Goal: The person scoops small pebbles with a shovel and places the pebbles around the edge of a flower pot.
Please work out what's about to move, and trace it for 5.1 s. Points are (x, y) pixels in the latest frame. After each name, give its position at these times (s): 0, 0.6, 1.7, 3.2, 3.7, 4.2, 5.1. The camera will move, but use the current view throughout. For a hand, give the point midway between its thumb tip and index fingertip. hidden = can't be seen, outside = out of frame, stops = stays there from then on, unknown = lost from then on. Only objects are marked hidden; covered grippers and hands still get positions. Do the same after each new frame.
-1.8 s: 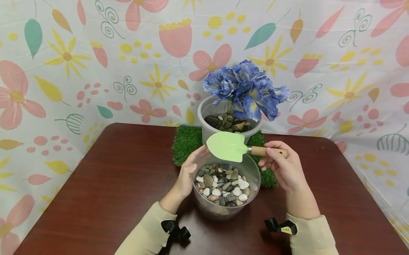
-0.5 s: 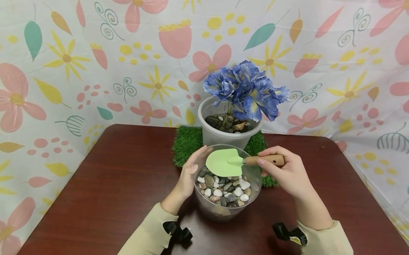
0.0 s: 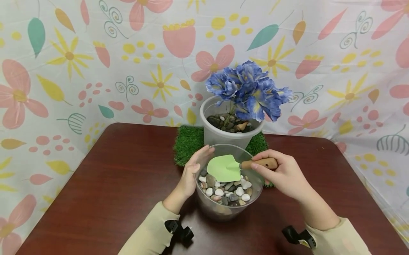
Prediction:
green shovel with wooden handle: (236, 167) (230, 173) (239, 185) (245, 182) (238, 190) (241, 187) (242, 186)
scoop of small pebbles: hidden hidden (213, 193) (213, 188) (212, 189) (212, 185) (212, 181)
right hand: (260, 164) (256, 169) (265, 178) (277, 175) (270, 190) (274, 184) (276, 182)

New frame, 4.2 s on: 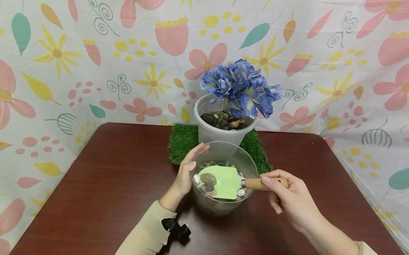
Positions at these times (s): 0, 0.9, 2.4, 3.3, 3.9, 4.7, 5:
green shovel with wooden handle: (236, 183) (237, 181) (243, 173) (244, 172) (245, 168) (246, 159) (245, 156)
scoop of small pebbles: (208, 182) (208, 178) (214, 168) (215, 166) (219, 161) (220, 151) (220, 147)
right hand: (268, 179) (270, 177) (277, 172) (275, 171) (275, 168) (275, 159) (275, 156)

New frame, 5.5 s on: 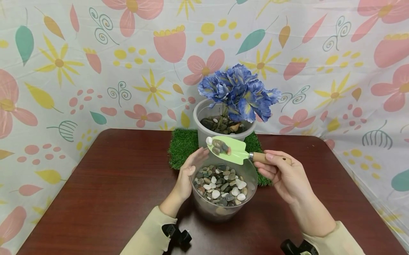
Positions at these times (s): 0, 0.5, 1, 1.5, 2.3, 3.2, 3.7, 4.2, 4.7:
green shovel with wooden handle: (243, 154) (244, 149) (247, 142) (250, 136) (253, 128) (250, 128) (248, 131) (246, 133) (244, 127)
scoop of small pebbles: (219, 146) (220, 141) (222, 135) (225, 128) (231, 117) (229, 118) (226, 124) (225, 126) (223, 122)
right hand: (272, 154) (274, 148) (276, 142) (277, 136) (280, 126) (278, 126) (275, 131) (271, 132) (268, 125)

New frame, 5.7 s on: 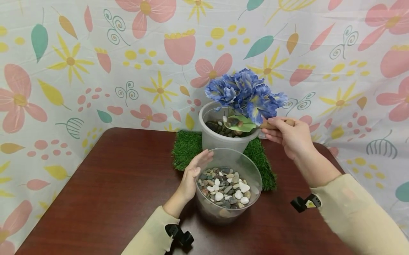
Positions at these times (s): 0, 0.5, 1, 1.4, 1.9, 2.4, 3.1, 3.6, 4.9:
green shovel with wooden handle: (252, 125) (252, 123) (251, 123) (252, 125) (256, 132) (257, 137) (257, 140) (259, 142) (260, 151)
right hand: (274, 118) (272, 116) (273, 116) (278, 121) (282, 131) (282, 137) (282, 142) (285, 146) (283, 160)

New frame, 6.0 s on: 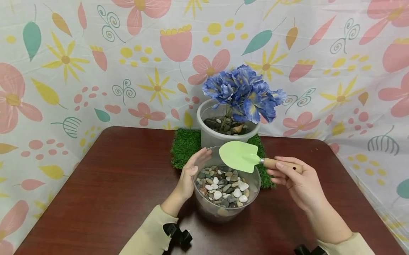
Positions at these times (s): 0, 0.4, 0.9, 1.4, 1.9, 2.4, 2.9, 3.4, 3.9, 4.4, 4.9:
green shovel with wooden handle: (254, 159) (249, 162) (243, 165) (239, 168) (244, 164) (246, 166) (247, 176) (246, 177) (245, 175) (244, 181) (243, 181)
right hand: (283, 161) (276, 160) (266, 161) (258, 165) (264, 164) (262, 169) (264, 176) (267, 173) (266, 169) (264, 175) (263, 177)

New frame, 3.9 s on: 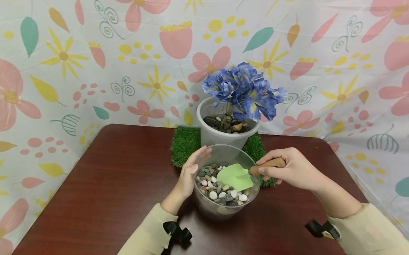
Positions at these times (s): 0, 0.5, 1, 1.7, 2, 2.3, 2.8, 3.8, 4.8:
green shovel with wooden handle: (245, 174) (244, 180) (244, 179) (242, 182) (241, 183) (235, 186) (233, 186) (241, 184) (242, 181)
scoop of small pebbles: hidden hidden hidden hidden hidden hidden hidden (215, 193) (214, 184)
right hand: (266, 168) (264, 174) (263, 176) (264, 177) (263, 176) (256, 182) (253, 183) (265, 177) (265, 175)

